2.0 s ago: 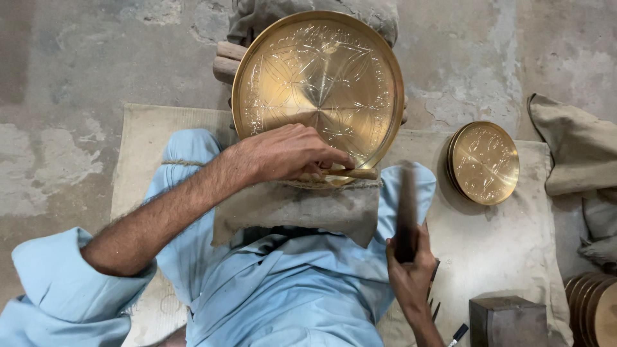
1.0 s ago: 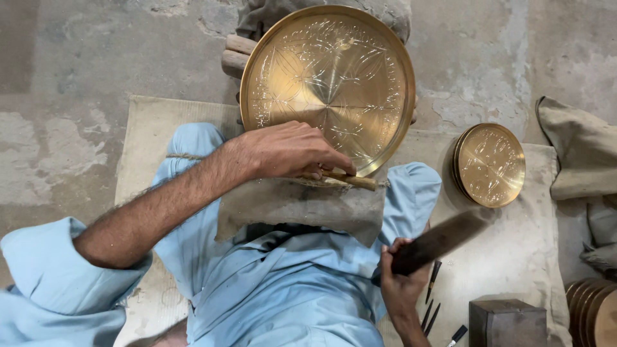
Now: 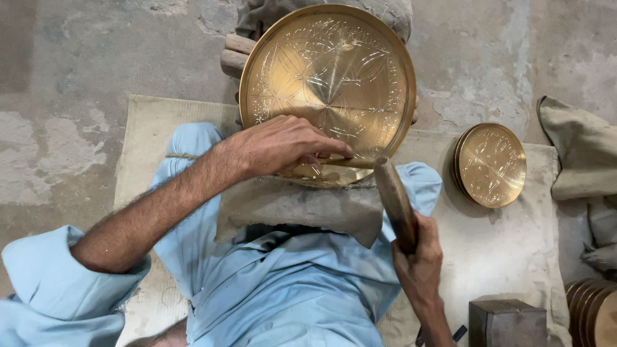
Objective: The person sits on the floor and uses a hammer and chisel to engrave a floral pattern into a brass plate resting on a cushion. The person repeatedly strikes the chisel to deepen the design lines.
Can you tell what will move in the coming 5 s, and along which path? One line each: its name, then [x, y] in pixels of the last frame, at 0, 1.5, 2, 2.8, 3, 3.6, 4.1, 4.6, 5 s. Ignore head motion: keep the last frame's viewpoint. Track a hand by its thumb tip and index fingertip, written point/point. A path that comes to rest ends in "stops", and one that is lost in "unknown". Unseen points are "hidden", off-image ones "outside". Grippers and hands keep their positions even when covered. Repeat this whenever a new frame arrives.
small metal chisel: [345, 162] [294, 123] [291, 126] [321, 131] [329, 136] [276, 104] [333, 129] [358, 155] [358, 157]
dark wooden hammer stick: [398, 212] [392, 97] [399, 84] [446, 109] [437, 148] [413, 115] [499, 122] [455, 146] [433, 183]
left hand: [319, 160]/[348, 150] [304, 146]/[288, 106] [303, 148]/[284, 111] [314, 156]/[322, 113] [312, 159]/[329, 120] [286, 136]/[271, 88] [328, 160]/[338, 110] [333, 164]/[364, 143] [336, 164]/[366, 146]
right hand: [395, 238]/[414, 214] [421, 135]/[409, 69] [423, 103]/[394, 49] [431, 164]/[441, 111] [430, 186]/[445, 144] [387, 147]/[413, 119] [413, 149]/[448, 131] [418, 199]/[449, 172] [420, 215]/[452, 182]

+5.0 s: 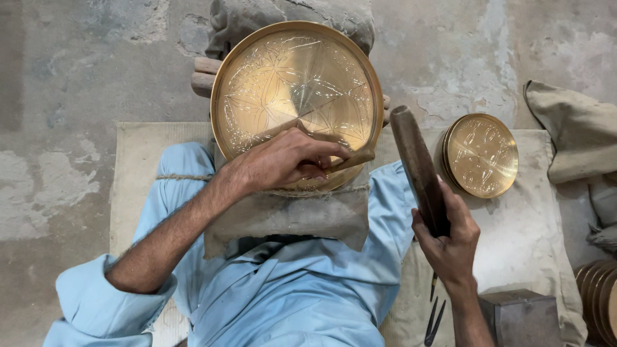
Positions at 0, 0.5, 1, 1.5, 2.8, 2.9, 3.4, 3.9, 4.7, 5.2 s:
small metal chisel: [345, 164] [345, 170] [339, 176] [339, 174] [333, 168] [333, 167] [324, 145] [300, 125] [283, 128] [287, 130]
dark wooden hammer stick: [422, 181] [416, 199] [403, 201] [422, 205] [399, 196] [430, 193] [444, 139] [404, 106] [395, 86] [373, 76]
left hand: [325, 173]/[351, 152] [325, 180]/[352, 161] [317, 181]/[345, 165] [316, 182]/[344, 160] [310, 178]/[334, 159] [310, 170]/[337, 152] [309, 167]/[322, 131] [295, 151]/[296, 114] [297, 147]/[279, 122] [301, 151]/[283, 123]
right hand: [414, 214]/[440, 179] [413, 224]/[433, 186] [404, 227]/[420, 195] [408, 224]/[438, 196] [405, 221]/[418, 191] [409, 208]/[435, 184] [418, 171]/[431, 142] [421, 127]/[393, 85] [410, 98]/[373, 62] [400, 95]/[364, 43]

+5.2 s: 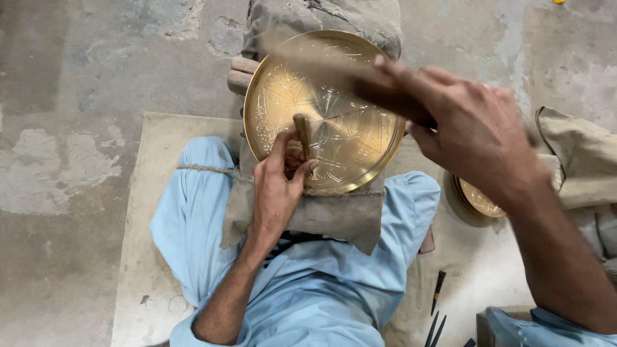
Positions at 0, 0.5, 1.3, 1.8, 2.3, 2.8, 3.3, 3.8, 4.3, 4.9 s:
small metal chisel: [305, 140] [322, 143] [346, 171] [345, 190] [344, 194] [341, 199] [342, 195] [337, 200] [337, 181] [329, 164]
dark wooden hammer stick: [395, 96] [422, 111] [420, 203] [397, 228] [399, 235] [397, 248] [404, 256] [384, 249] [421, 237] [395, 191]
left hand: [316, 162]/[301, 133] [322, 169]/[321, 130] [323, 183]/[351, 160] [326, 193]/[352, 179] [319, 187]/[348, 183] [312, 193]/[342, 185] [316, 191]/[345, 180] [315, 189]/[344, 186] [309, 187]/[336, 168] [308, 171]/[329, 154]
right hand: [420, 117]/[390, 64] [438, 155]/[433, 97] [406, 234]/[427, 208] [394, 257]/[411, 232] [390, 259]/[406, 240] [383, 265]/[399, 252] [383, 267]/[394, 255] [379, 272]/[391, 253] [388, 254]/[407, 236] [405, 227]/[408, 193]

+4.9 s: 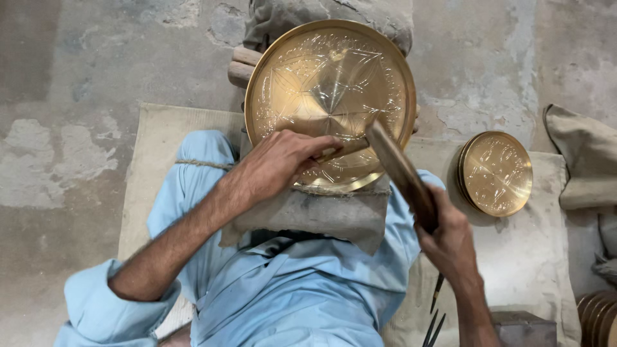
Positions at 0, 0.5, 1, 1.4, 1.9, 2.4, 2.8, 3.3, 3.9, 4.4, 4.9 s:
small metal chisel: [341, 151] [317, 128] [296, 123] [294, 127] [310, 130] [330, 139] [342, 152] [347, 168] [343, 183] [342, 184] [340, 179]
dark wooden hammer stick: [407, 181] [418, 111] [399, 103] [431, 103] [422, 117] [431, 156] [444, 176] [403, 230] [406, 251] [406, 267] [376, 247]
left hand: [319, 158]/[341, 141] [308, 154]/[313, 115] [306, 148]/[291, 111] [308, 150]/[290, 122] [311, 159]/[305, 120] [321, 163]/[328, 121] [315, 169]/[347, 140] [325, 179]/[350, 158] [317, 182]/[348, 169] [314, 182]/[344, 172] [317, 176]/[349, 165]
right hand: [415, 218]/[421, 184] [426, 165]/[430, 96] [424, 144]/[416, 82] [436, 119]/[399, 79] [439, 140]/[408, 95] [444, 186]/[434, 135] [421, 209]/[450, 173] [384, 261]/[403, 231] [369, 264]/[397, 252] [368, 271]/[400, 256] [357, 274]/[380, 251]

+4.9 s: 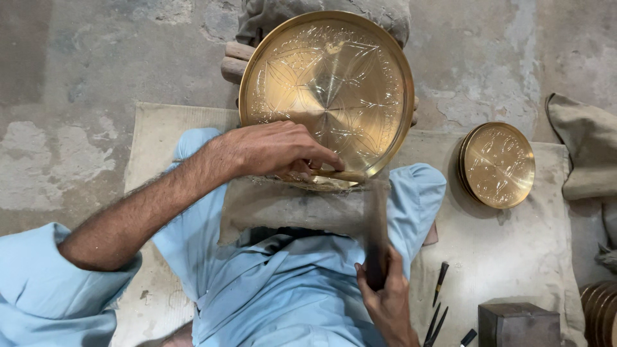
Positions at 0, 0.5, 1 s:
dark wooden hammer stick: [376, 243] [374, 243] [416, 234]
right hand: [357, 271]/[380, 247] [362, 276]/[381, 248] [379, 257]/[403, 240]

